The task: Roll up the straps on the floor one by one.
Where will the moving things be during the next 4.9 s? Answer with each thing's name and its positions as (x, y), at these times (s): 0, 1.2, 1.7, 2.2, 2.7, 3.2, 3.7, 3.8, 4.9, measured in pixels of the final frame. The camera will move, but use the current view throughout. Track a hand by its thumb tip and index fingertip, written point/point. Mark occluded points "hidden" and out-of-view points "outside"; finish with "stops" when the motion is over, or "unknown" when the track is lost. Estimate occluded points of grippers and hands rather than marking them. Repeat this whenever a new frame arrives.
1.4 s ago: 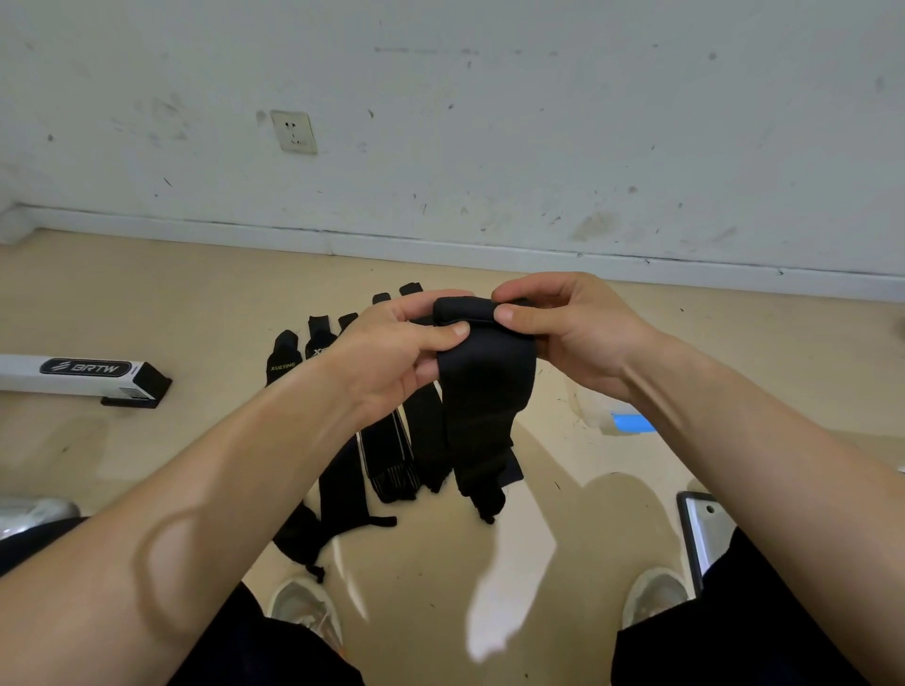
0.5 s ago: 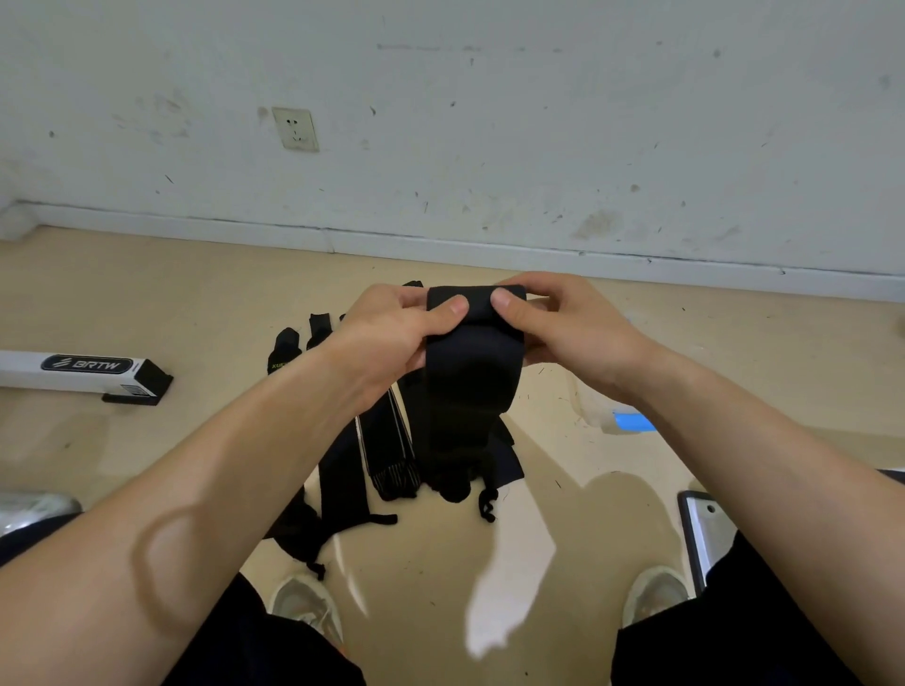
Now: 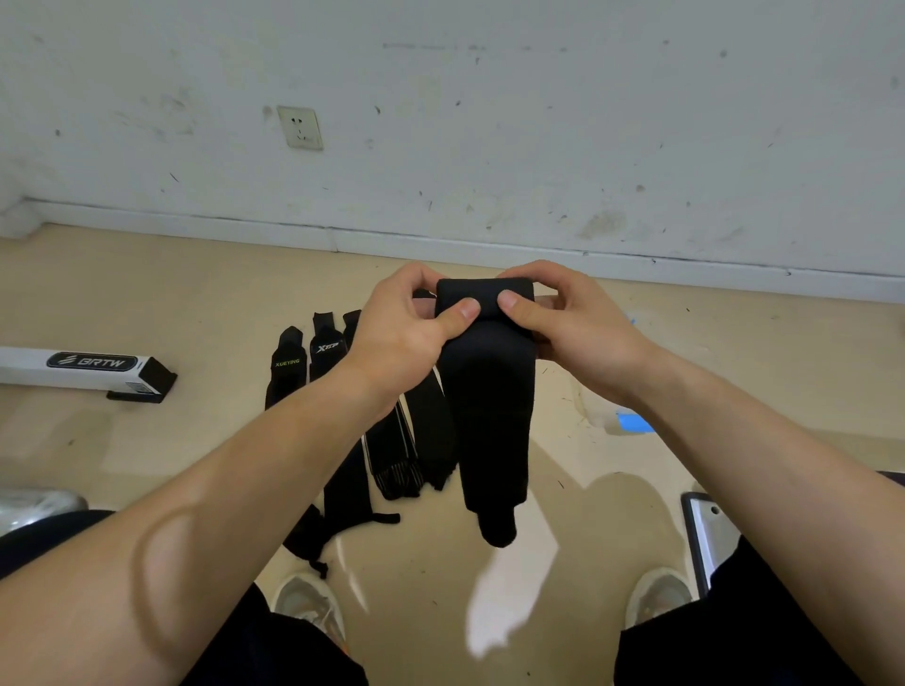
plain black wrist strap: (488, 375) (479, 365) (472, 368) (491, 361) (485, 363) (495, 358) (481, 367) stops
left hand: (472, 302)/(456, 296) (471, 309)/(463, 287) (473, 317)/(461, 301) (486, 319)/(471, 297) (475, 302)/(473, 285) (482, 295)/(480, 296) (472, 303)/(466, 285) (473, 309)/(467, 283) (472, 318)/(465, 295)
right hand: (503, 298)/(494, 287) (500, 307)/(490, 302) (500, 310)/(493, 290) (505, 303)/(498, 282) (498, 307)/(493, 283) (501, 300)/(494, 281) (512, 276)/(487, 305) (511, 278)/(486, 303) (505, 286)/(492, 293)

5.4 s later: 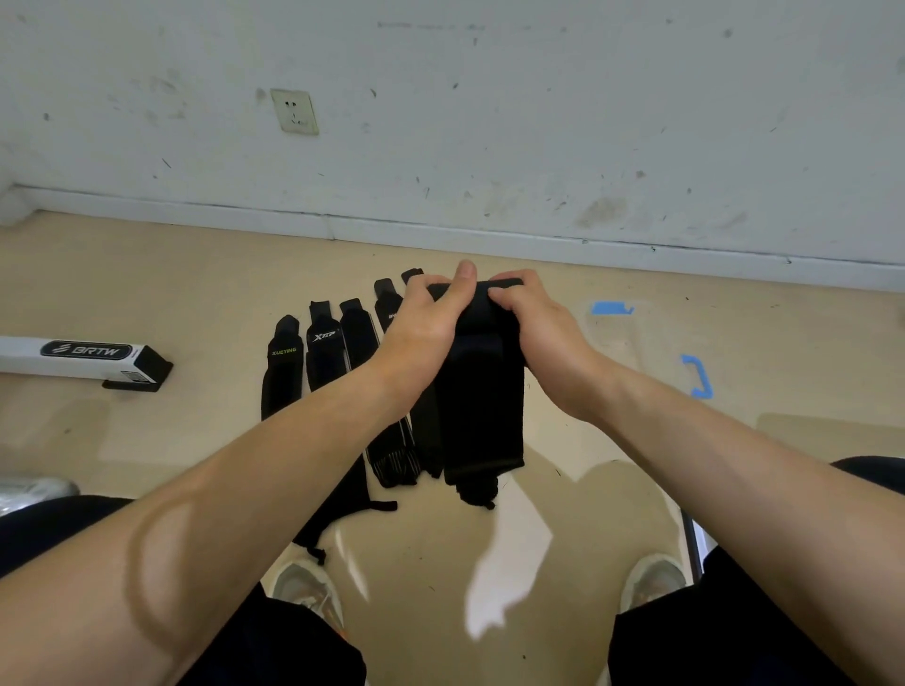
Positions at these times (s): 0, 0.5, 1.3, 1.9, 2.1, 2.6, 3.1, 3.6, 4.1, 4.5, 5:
plain black wrist strap: (479, 368) (480, 371) (484, 362) (483, 351) (481, 350) (485, 349) (487, 346) (488, 336) (460, 314) (443, 298) (433, 286)
left hand: (473, 255)/(466, 284) (494, 288)/(469, 291) (487, 286)/(477, 297) (481, 289)/(476, 293) (472, 280)/(480, 302) (474, 287)/(480, 306) (477, 285)/(489, 311) (481, 297)/(482, 301) (428, 258)/(450, 278) (404, 248)/(427, 266) (393, 234)/(393, 241)
right hand: (496, 289)/(482, 289) (496, 270)/(480, 303) (498, 272)/(486, 293) (503, 270)/(486, 288) (498, 276)/(486, 284) (497, 280)/(489, 293) (497, 280)/(485, 295) (495, 278)/(487, 298) (496, 284)/(491, 308) (469, 338)/(472, 348) (467, 342)/(494, 336)

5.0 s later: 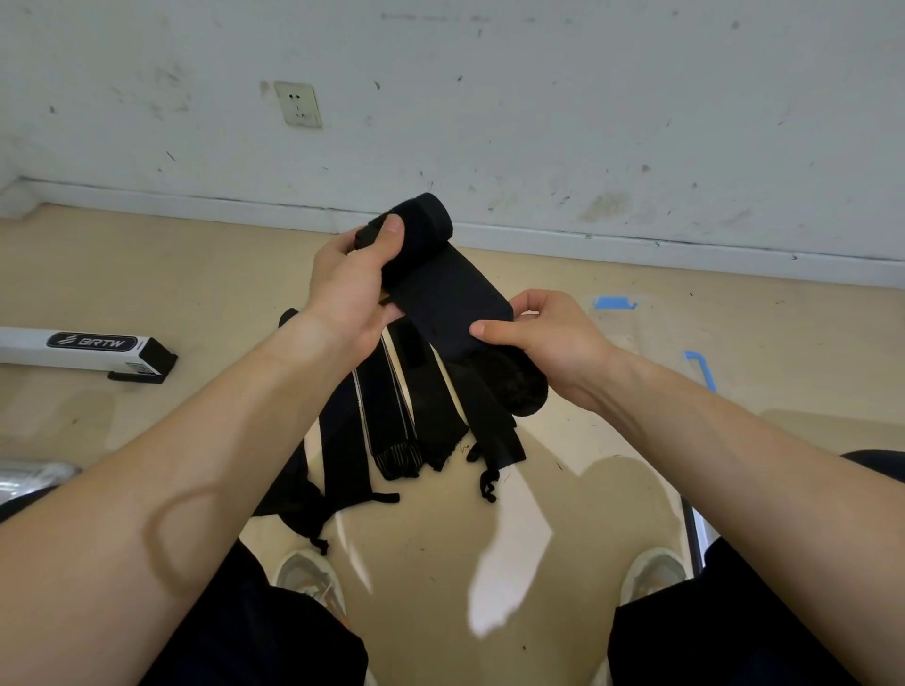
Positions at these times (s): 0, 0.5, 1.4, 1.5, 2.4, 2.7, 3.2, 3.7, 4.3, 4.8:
plain black wrist strap: (436, 277) (473, 299) (484, 315) (486, 313) (474, 308) (443, 291) (440, 290) (484, 298) (503, 296) (516, 334)
left hand: (396, 225)/(396, 232) (463, 275)/(450, 243) (475, 300)/(459, 272) (477, 296)/(461, 269) (464, 275)/(463, 282) (421, 259)/(430, 270) (425, 268)/(429, 279) (464, 294)/(461, 279) (488, 287)/(485, 275) (504, 315)/(502, 294)
right hand: (470, 333)/(496, 328) (480, 275)/(481, 276) (494, 265)/(482, 278) (495, 269)/(485, 275) (489, 278)/(495, 265) (506, 331)/(486, 304) (476, 333)/(467, 327) (498, 267)/(500, 266) (516, 255)/(520, 253) (509, 270)/(523, 276)

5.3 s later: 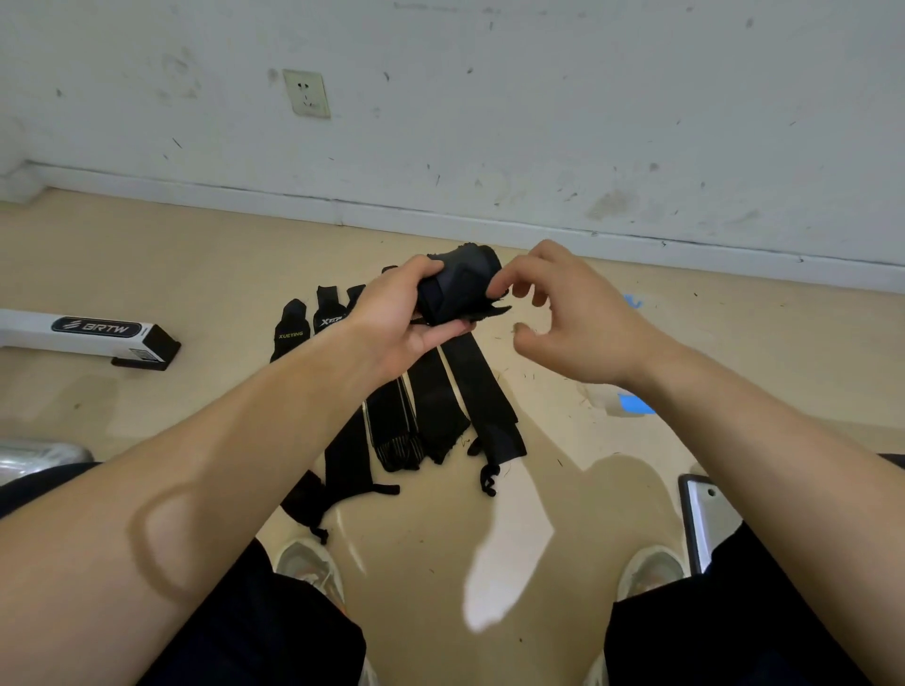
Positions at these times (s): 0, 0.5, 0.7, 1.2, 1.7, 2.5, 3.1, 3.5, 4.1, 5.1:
plain black wrist strap: (458, 284) (483, 292) (488, 299) (492, 314) (495, 328) (521, 371) (539, 375) stops
black wrist strap with grey stripes: (471, 371) (471, 371) (471, 371) (471, 371) (471, 371) (471, 371) (471, 371) (471, 371) (482, 318) (517, 285)
left hand: (446, 269)/(447, 273) (469, 275)/(466, 279) (475, 280)/(475, 286) (485, 268)/(475, 260) (476, 276)/(483, 294) (503, 347)/(506, 367) (502, 404)/(503, 404) (488, 409)/(490, 405) (483, 424)/(464, 414) (484, 353)/(468, 337)
right hand: (515, 329)/(489, 300) (500, 299)/(505, 296) (498, 309)/(506, 273) (496, 301)/(486, 283) (493, 305)/(494, 312) (520, 377)/(529, 364) (527, 383)/(551, 366) (522, 386)/(561, 370) (494, 413)/(510, 405) (511, 351)/(514, 350)

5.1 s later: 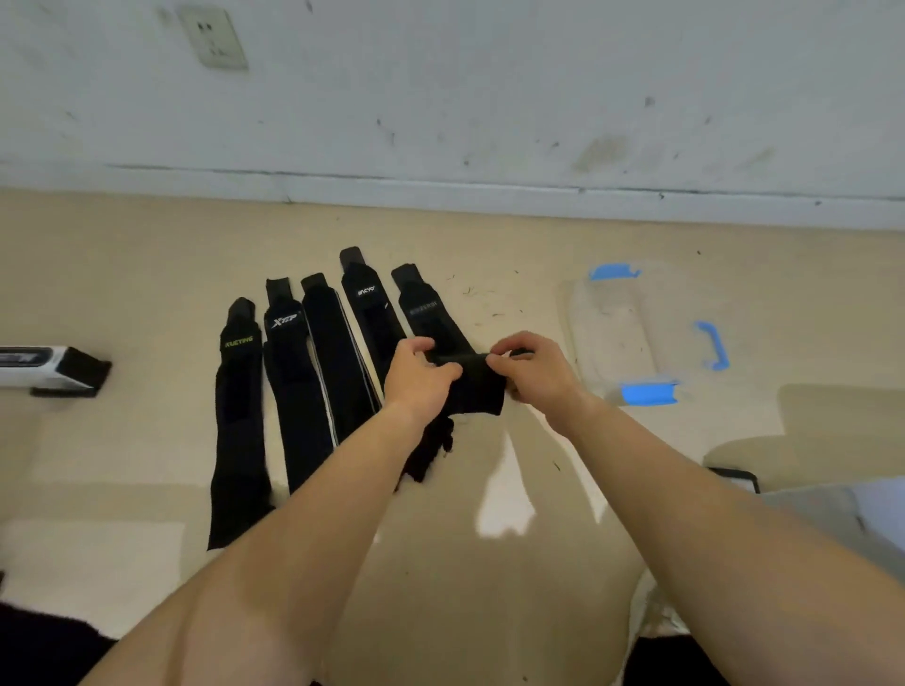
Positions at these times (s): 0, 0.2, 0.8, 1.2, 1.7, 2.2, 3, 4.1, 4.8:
black wrist strap with grey stripes: (455, 361) (454, 342) (475, 391) (498, 390) (487, 366) (506, 400) (505, 385) (503, 416) (519, 403)
left hand: (456, 364)/(435, 343) (441, 303)/(447, 291) (374, 222)/(428, 227) (431, 248)/(426, 185) (436, 215)/(451, 213) (445, 219)/(468, 210) (419, 185)/(418, 158) (436, 259)/(464, 186) (462, 244)/(464, 218)
right hand: (488, 358)/(493, 356) (522, 317)/(485, 300) (532, 240)/(533, 224) (516, 236)/(487, 232) (528, 214)/(500, 195) (533, 165)/(564, 280) (543, 190)/(512, 222) (532, 231)/(517, 250) (526, 228)/(503, 249)

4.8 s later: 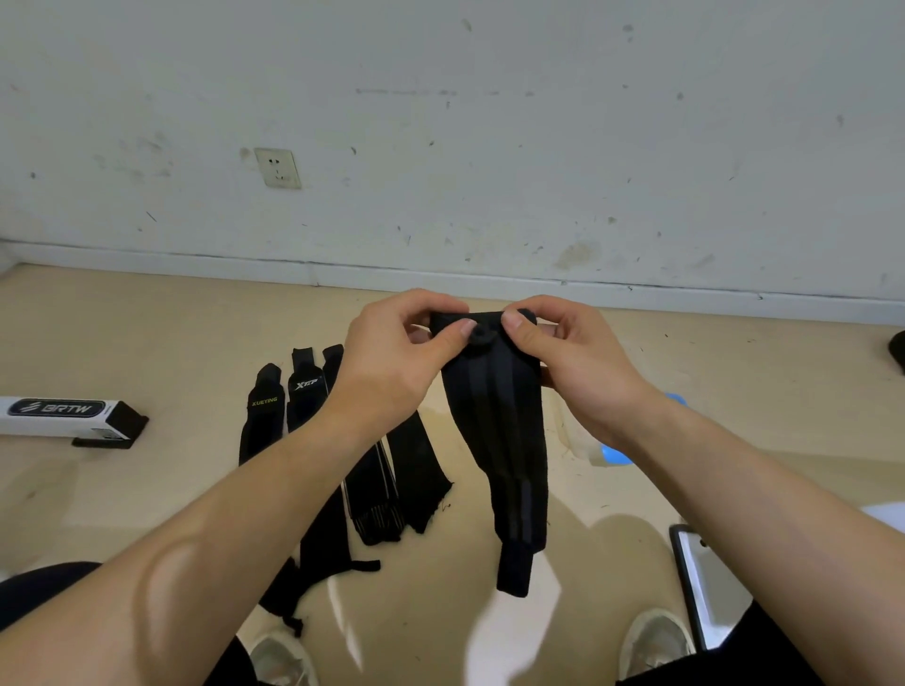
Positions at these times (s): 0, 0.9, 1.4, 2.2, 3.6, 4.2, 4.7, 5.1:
black wrist strap with grey stripes: (502, 424) (489, 430) (479, 420) (443, 397) (408, 364) (426, 374) (420, 367) (423, 375)
left hand: (466, 321)/(468, 306) (468, 324)/(470, 314) (482, 325)/(479, 309) (427, 294)/(434, 277) (392, 298)/(388, 273) (406, 295)/(402, 276) (400, 283)/(406, 283) (410, 305)/(399, 279)
right hand: (505, 313)/(491, 325) (489, 330)/(488, 324) (496, 336)/(495, 314) (452, 319)/(449, 287) (421, 274)/(411, 267) (428, 287)/(425, 269) (424, 286)/(419, 271) (425, 276)/(422, 278)

